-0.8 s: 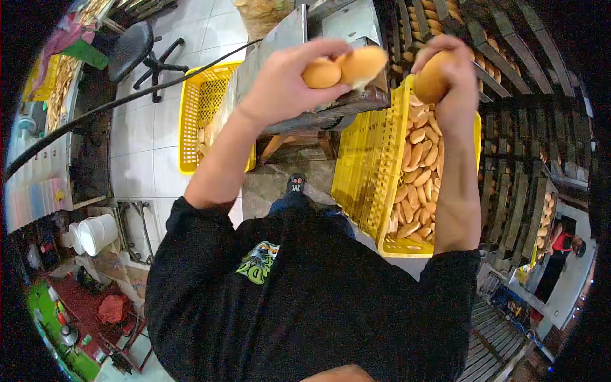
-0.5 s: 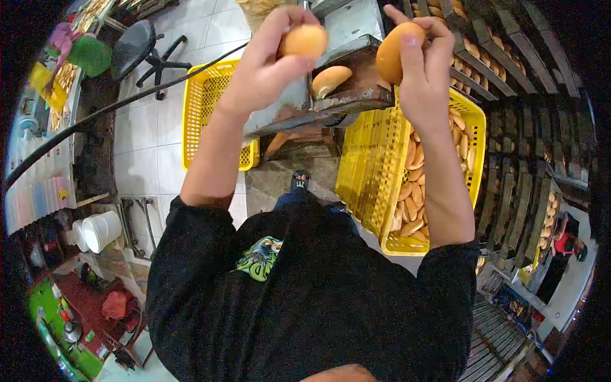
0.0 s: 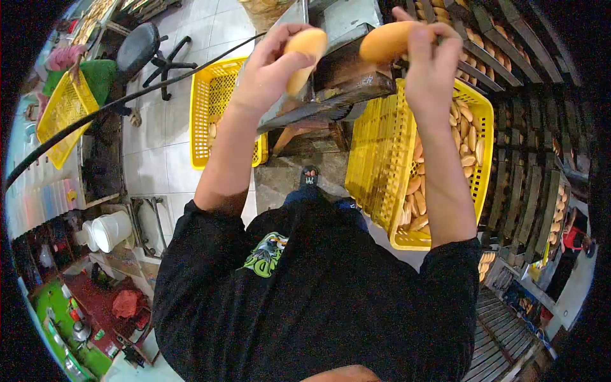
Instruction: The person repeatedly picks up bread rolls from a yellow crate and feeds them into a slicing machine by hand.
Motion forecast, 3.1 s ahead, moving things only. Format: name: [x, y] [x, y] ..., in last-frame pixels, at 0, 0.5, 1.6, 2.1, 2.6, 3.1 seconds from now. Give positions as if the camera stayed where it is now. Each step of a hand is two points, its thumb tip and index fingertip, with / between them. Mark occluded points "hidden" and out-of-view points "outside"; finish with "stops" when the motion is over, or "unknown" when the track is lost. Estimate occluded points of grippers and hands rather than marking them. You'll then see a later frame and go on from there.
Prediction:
golden oblong bread roll: [304, 55] [330, 61] hidden hidden hidden hidden
left hand: [308, 54]/[311, 30] [331, 80]/[323, 43] [440, 211]/[433, 204] [428, 199]/[428, 192] [397, 204]/[392, 202] [398, 204]/[393, 196]
right hand: [414, 30]/[415, 28] [447, 147]/[443, 143] [422, 204]/[419, 202] [476, 224]/[474, 221] [440, 203]/[438, 195] [416, 186]/[413, 184]

